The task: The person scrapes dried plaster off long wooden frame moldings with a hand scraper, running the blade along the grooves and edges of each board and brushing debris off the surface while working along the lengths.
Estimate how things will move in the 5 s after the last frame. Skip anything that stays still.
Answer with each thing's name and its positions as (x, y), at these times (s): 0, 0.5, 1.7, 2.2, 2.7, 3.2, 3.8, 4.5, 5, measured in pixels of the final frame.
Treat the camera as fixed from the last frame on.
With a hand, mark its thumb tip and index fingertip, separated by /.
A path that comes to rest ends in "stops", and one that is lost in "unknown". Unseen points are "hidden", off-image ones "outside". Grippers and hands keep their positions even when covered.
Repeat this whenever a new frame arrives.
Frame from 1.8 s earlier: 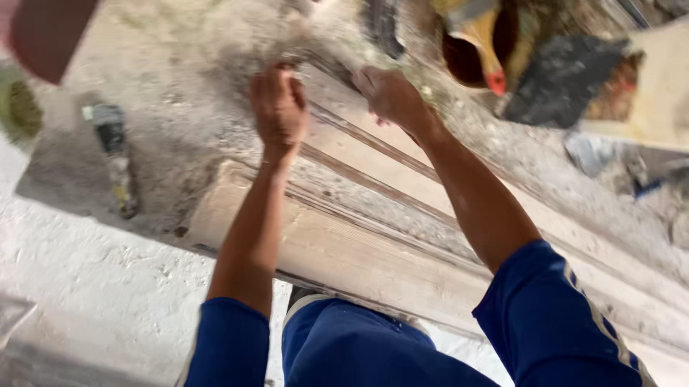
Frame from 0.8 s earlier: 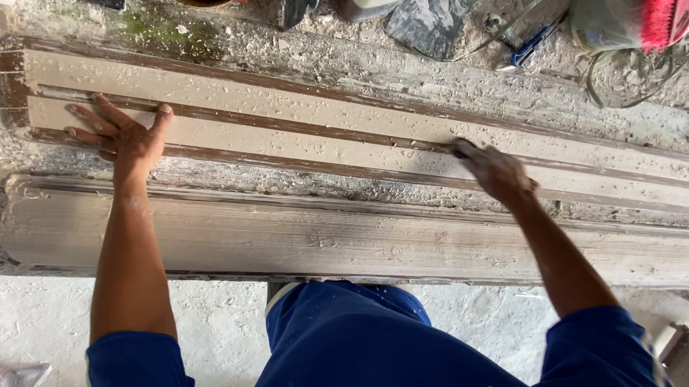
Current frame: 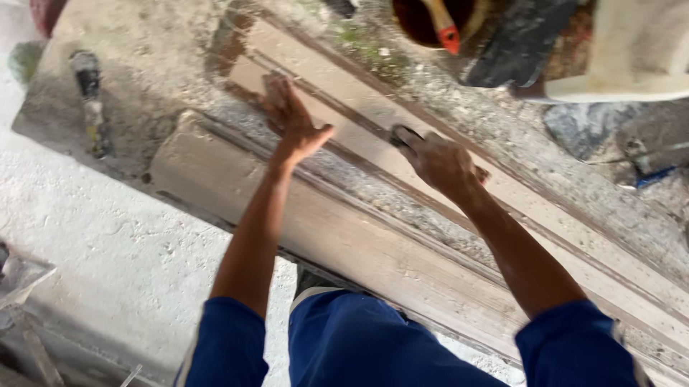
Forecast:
small scraper with reddish-brown handle: (422, 148) (301, 80) (494, 255) (442, 308) (496, 351) (507, 376) (456, 363) (532, 221) (591, 154)
left hand: (343, 126)/(280, 76) (281, 106)/(251, 67) (232, 109)/(227, 105) outside outside outside outside (334, 234)/(322, 206) (283, 212)/(279, 202)
right hand: (402, 149)/(400, 125) (308, 92)/(308, 69) (473, 235)/(480, 227) (412, 293)/(435, 276) (463, 325)/(481, 313) (472, 345)/(489, 335) (430, 345)/(445, 336) (511, 205)/(511, 186) (566, 131)/(560, 116)

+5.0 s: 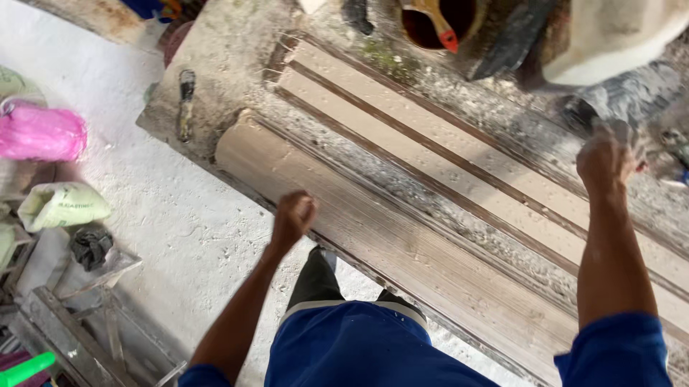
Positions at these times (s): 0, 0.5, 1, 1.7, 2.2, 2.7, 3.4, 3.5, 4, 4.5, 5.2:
small scraper with reddish-brown handle: (611, 140) (591, 142) (591, 142) (591, 142) (591, 142) (591, 142) hidden hidden hidden hidden hidden
putty knife with dark blade and yellow-black handle: (185, 104) (197, 105) (237, 192) (240, 178) (233, 172) (223, 167) (258, 186) (268, 199) (244, 188) (256, 193) (264, 221)
left hand: (313, 205)/(310, 197) (220, 131)/(204, 116) (273, 241)/(277, 229) (281, 188)/(286, 190) (279, 181)/(278, 182) (249, 165)/(264, 177) (270, 186)/(276, 183) (267, 184)/(277, 184) (259, 177)/(272, 176) (250, 176)/(255, 168) (254, 175)/(260, 167)
right hand: (596, 130)/(589, 117) (403, 244)/(393, 234) (259, 201)/(267, 176) (264, 192)/(266, 175) (261, 190)/(257, 166) (240, 171)/(247, 163) (284, 199)/(288, 197) (291, 208)/(296, 204) (267, 194)/(269, 188) (276, 198)/(284, 197) (285, 225)/(281, 202)

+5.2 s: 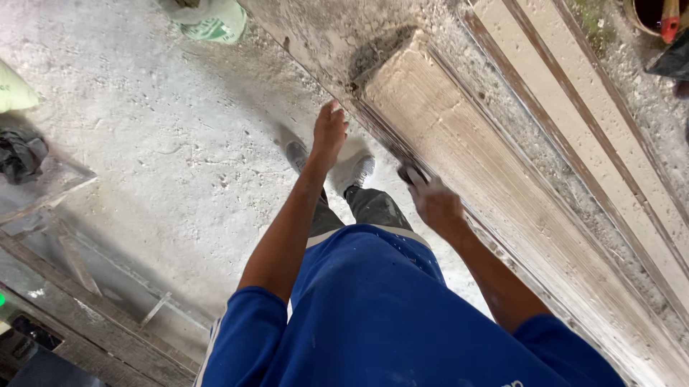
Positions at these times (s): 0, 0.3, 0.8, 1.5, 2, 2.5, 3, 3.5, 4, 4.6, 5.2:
putty knife with dark blade and yellow-black handle: (417, 181) (346, 114) (403, 163) (370, 127) (364, 142) (351, 156) (333, 155) (335, 152) (345, 141) stops
left hand: (341, 108)/(338, 97) (329, 103)/(331, 94) (338, 120)/(331, 109) (333, 105)/(329, 104) (339, 70)/(341, 58) (352, 123)/(364, 118) (342, 143)/(357, 134) (347, 141)/(369, 121) (352, 139)/(363, 131) (354, 139)/(366, 130) (347, 141)/(364, 127)
right hand: (401, 180)/(397, 153) (354, 132)/(345, 99) (398, 166)/(397, 155) (366, 133)/(366, 126) (361, 142)/(358, 127) (347, 151)/(355, 149) (344, 143)/(339, 151) (349, 136)/(345, 144) (345, 132)/(337, 143) (348, 133)/(343, 139) (349, 131)/(346, 139)

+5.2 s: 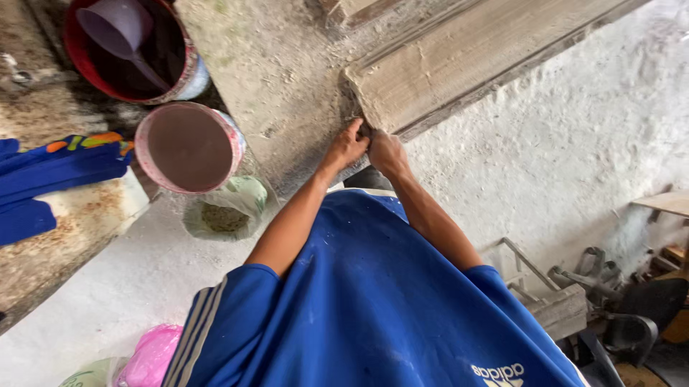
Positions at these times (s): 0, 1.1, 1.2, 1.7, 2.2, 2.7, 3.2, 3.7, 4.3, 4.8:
putty knife with dark blade and yellow-black handle: (372, 140) (373, 138) (373, 136) (376, 160) (374, 137) (372, 159) (370, 156) (371, 134) (369, 134) (372, 152)
left hand: (373, 135)/(364, 112) (375, 126)/(364, 108) (374, 125)/(366, 112) (375, 115)/(375, 109) (372, 114)/(372, 107) (365, 112)/(358, 103) (362, 118)/(360, 114) (356, 124)/(353, 117) (351, 120)/(356, 119) (350, 121)/(357, 116)
right hand: (367, 133)/(372, 136) (364, 124)/(368, 125) (367, 126)/(369, 126) (361, 125)/(368, 123) (368, 125)/(374, 131) (359, 117)/(368, 123) (363, 117)/(370, 129) (363, 122)/(371, 124) (365, 120)/(371, 122) (357, 115)/(369, 118)

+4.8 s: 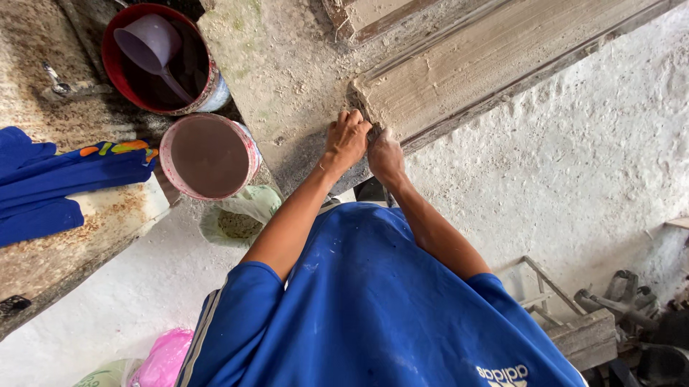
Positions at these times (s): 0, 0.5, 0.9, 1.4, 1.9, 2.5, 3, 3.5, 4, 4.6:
putty knife with dark blade and yellow-black handle: (382, 163) (385, 169) (397, 160) (393, 157) (394, 152) (399, 154) (392, 148) (387, 129) (387, 159) (385, 157)
left hand: (363, 133)/(369, 129) (367, 133)/(370, 127) (363, 134)/(369, 130) (387, 164)/(376, 133) (393, 156)/(383, 133) (380, 135)/(381, 129) (378, 134)/(381, 125) (377, 128)/(378, 118) (386, 102)/(372, 100) (381, 99)/(373, 94)
right hand: (368, 127)/(380, 130) (373, 134)/(381, 133) (384, 132)/(387, 123) (379, 121)/(387, 132) (374, 123)/(381, 135) (373, 111)/(378, 123) (373, 107)/(383, 112) (367, 110)/(375, 111) (374, 115)/(379, 122) (364, 110)/(375, 108)

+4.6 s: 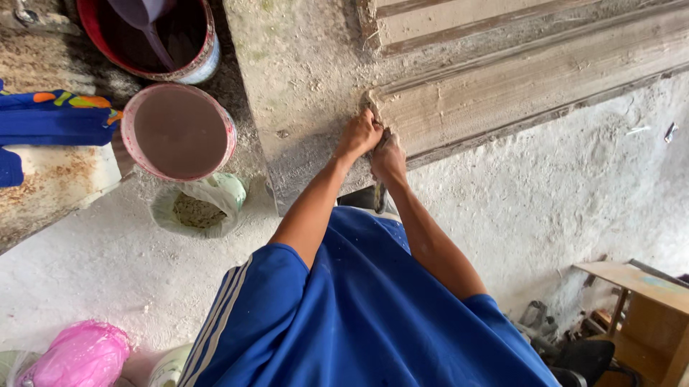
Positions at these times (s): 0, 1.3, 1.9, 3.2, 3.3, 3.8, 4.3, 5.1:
putty knife with dark blade and yellow-black handle: (381, 174) (375, 183) (384, 172) (387, 159) (386, 157) (383, 155) (393, 151) (405, 188)
left hand: (382, 119)/(375, 112) (372, 130)/(367, 131) (378, 128)/(372, 133) (383, 149)/(379, 150) (380, 149)/(377, 152) (378, 149)/(374, 153) (381, 151)/(377, 150) (381, 144)/(373, 151)
right hand: (370, 127)/(380, 126) (378, 135)/(381, 144) (370, 130)/(374, 138) (373, 124)/(378, 129) (369, 118)/(374, 126) (370, 118)/(374, 128) (369, 110)/(376, 117) (400, 194)/(399, 181)

